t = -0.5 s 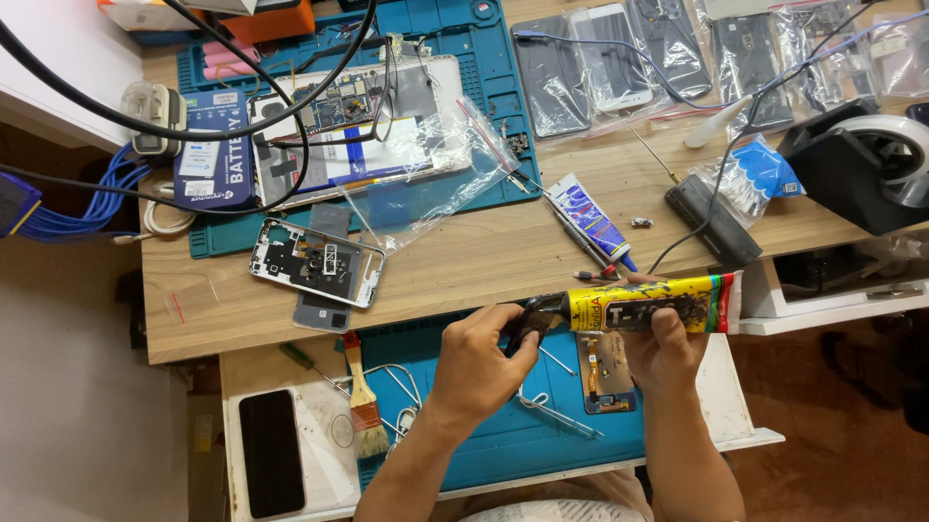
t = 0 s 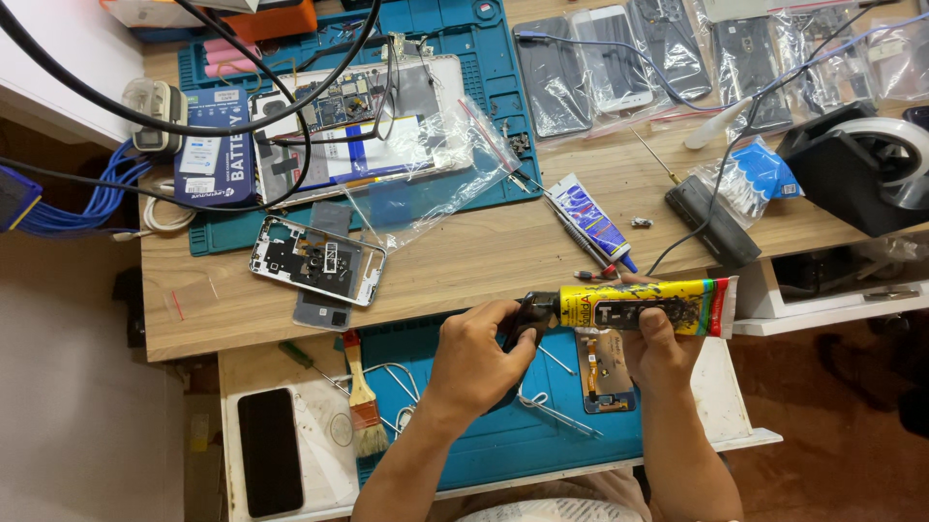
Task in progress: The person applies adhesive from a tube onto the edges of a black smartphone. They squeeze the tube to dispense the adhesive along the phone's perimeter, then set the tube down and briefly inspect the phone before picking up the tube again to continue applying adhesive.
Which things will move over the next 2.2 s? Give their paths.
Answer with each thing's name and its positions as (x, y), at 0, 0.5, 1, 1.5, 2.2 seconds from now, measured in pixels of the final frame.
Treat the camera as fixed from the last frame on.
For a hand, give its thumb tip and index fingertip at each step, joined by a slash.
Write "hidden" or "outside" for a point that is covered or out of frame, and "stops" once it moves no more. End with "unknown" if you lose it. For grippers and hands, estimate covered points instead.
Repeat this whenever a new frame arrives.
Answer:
right hand: (651, 315)/(655, 287) (639, 312)/(641, 287) (634, 308)/(640, 284) (635, 308)/(643, 285) (625, 311)/(634, 288)

